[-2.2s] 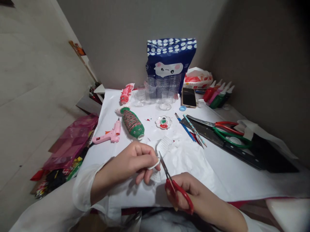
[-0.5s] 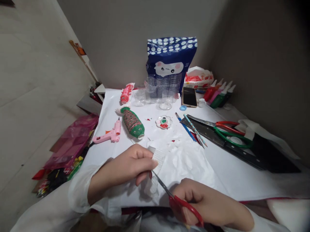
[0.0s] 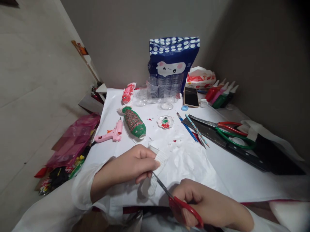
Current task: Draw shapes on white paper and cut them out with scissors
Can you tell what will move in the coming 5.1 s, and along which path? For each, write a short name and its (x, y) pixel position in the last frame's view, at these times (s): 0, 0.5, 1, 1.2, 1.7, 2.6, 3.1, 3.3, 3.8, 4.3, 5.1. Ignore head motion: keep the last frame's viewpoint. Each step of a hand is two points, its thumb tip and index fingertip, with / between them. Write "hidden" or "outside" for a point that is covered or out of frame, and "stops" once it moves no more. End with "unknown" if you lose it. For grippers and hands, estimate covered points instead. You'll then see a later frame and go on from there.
small red-handled scissors: (173, 198) (174, 206) (174, 212) (173, 215) (177, 217) (169, 175) (174, 181) stops
small white paper cutout: (157, 161) (162, 172) (162, 185) (161, 192) (165, 194) (158, 148) (158, 155) stops
left hand: (160, 166)/(145, 178) (160, 177)/(143, 179) (157, 189)/(144, 187) (158, 196)/(145, 194) (168, 194)/(151, 190) (166, 152)/(161, 160) (166, 158)/(159, 166) (166, 158)/(159, 167) (166, 159)/(161, 166) (167, 158)/(159, 166) (166, 157)/(158, 164)
right hand: (175, 229)/(191, 225) outside/(192, 231) outside outside outside (163, 184)/(176, 195) (170, 197)/(185, 210) (170, 200)/(185, 210) (174, 197)/(186, 209) (171, 194)/(184, 209) (170, 195)/(182, 208)

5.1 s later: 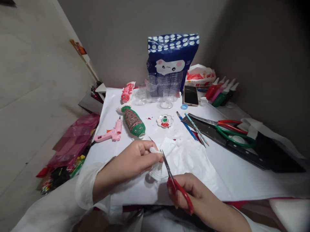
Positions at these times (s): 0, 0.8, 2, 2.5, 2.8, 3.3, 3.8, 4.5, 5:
small red-handled scissors: (173, 180) (174, 179) (171, 178) (171, 177) (171, 176) (181, 166) (176, 162) (174, 126) (176, 124)
small white paper cutout: (155, 152) (155, 152) (154, 153) (154, 152) (154, 151) (155, 153) (163, 172) (163, 132) (176, 132)
left hand: (165, 156)/(157, 164) (164, 158)/(159, 163) (166, 157)/(157, 166) (167, 155)/(159, 164) (167, 154)/(158, 163) (167, 158)/(157, 165) (168, 176)/(156, 178) (150, 148)/(154, 142) (149, 151)/(150, 145)
right hand: (168, 195)/(182, 206) (170, 192)/(187, 205) (169, 193)/(182, 205) (167, 191)/(181, 202) (168, 189)/(181, 201) (178, 174)/(186, 187) (162, 171)/(167, 157) (176, 130)/(172, 125) (179, 129)/(175, 122)

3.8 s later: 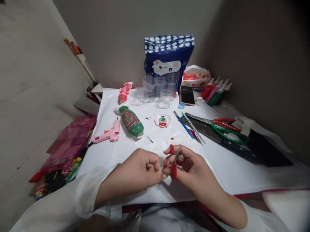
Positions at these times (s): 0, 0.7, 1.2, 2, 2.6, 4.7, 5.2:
small red-handled scissors: (174, 160) (171, 125) (173, 123) (172, 132) (174, 133) (182, 169) (185, 155)
small white paper cutout: (162, 169) (162, 131) (173, 131) stops
white paper sheet with drawn shapes: (161, 152) (161, 152) (158, 158) (161, 159) (170, 173) (163, 191) (164, 179)
left hand: (167, 174)/(155, 177) (148, 147)/(152, 142) (147, 151)/(148, 145) (152, 145)/(153, 151) (165, 180)/(164, 183) (164, 156)/(177, 160) (168, 174)/(167, 181)
right hand: (161, 170)/(165, 156) (174, 130)/(170, 125) (176, 129)/(172, 122) (166, 143)/(167, 133) (168, 145)/(169, 136) (181, 204)/(174, 168) (175, 172)/(176, 151)

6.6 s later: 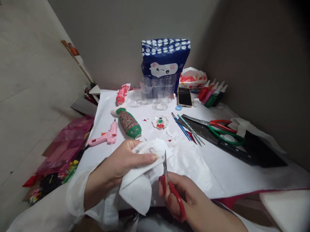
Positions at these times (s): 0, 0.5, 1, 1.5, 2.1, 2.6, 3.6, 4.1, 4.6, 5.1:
small red-handled scissors: (167, 179) (167, 178) (168, 180) (169, 180) (173, 186) (181, 195) (180, 200) stops
white paper sheet with drawn shapes: (144, 173) (143, 173) (144, 173) (144, 175) (143, 178) (143, 184) (143, 190) (142, 183) stops
left hand: (161, 158)/(158, 154) (160, 158)/(158, 154) (161, 157)/(159, 156) (163, 160)/(156, 163) (165, 165)/(160, 166) (162, 176)/(158, 175) (161, 186)/(154, 183) (156, 176)/(149, 180) stops
right hand: (155, 197)/(168, 200) (161, 193)/(175, 202) (160, 200)/(174, 206) (166, 200)/(176, 207) (171, 212)/(190, 208) (181, 221)/(197, 221) outside/(203, 220) outside/(203, 222) outside/(201, 222) outside/(200, 224)

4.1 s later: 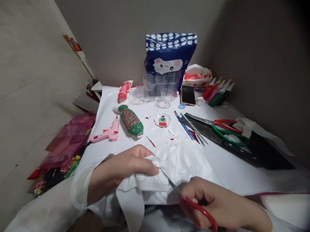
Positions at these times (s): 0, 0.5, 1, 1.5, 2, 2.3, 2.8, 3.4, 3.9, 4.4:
small red-handled scissors: (182, 197) (182, 196) (181, 197) (176, 196) (175, 195) (177, 194) (177, 194) (176, 192) (173, 188) (172, 188)
white paper sheet with drawn shapes: (144, 182) (144, 182) (144, 183) (143, 181) (143, 178) (144, 178) stops
left hand: (159, 174)/(151, 178) (160, 175)/(152, 179) (160, 175)/(151, 180) (158, 171)/(150, 174) (155, 161)/(147, 167) (160, 161)/(143, 171) (161, 160)/(143, 171) (159, 159)/(141, 167) stops
right hand: outside/(205, 223) outside/(203, 222) outside/(203, 224) (174, 227)/(191, 223) (174, 225)/(191, 221) (176, 222)/(192, 220) (176, 226)/(193, 222) (177, 214)/(192, 217) (168, 211)/(185, 215) (167, 208)/(181, 215)

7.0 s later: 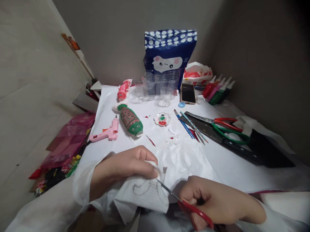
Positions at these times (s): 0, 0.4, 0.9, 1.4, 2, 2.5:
small red-handled scissors: (182, 202) (183, 207) (203, 166) (174, 169) (171, 178) (174, 176)
white paper sheet with drawn shapes: (144, 191) (143, 193) (180, 153) (173, 151) (163, 161) (164, 161)
left hand: (157, 176)/(151, 176) (155, 177)/(158, 177) (153, 155)/(157, 151) (172, 162)/(163, 169) (164, 155)/(159, 166) (165, 154)/(161, 165)
right hand: outside/(203, 226) outside/(205, 227) (215, 177)/(207, 193) (166, 176)/(182, 185) (160, 196)/(177, 199) (175, 188)/(183, 202)

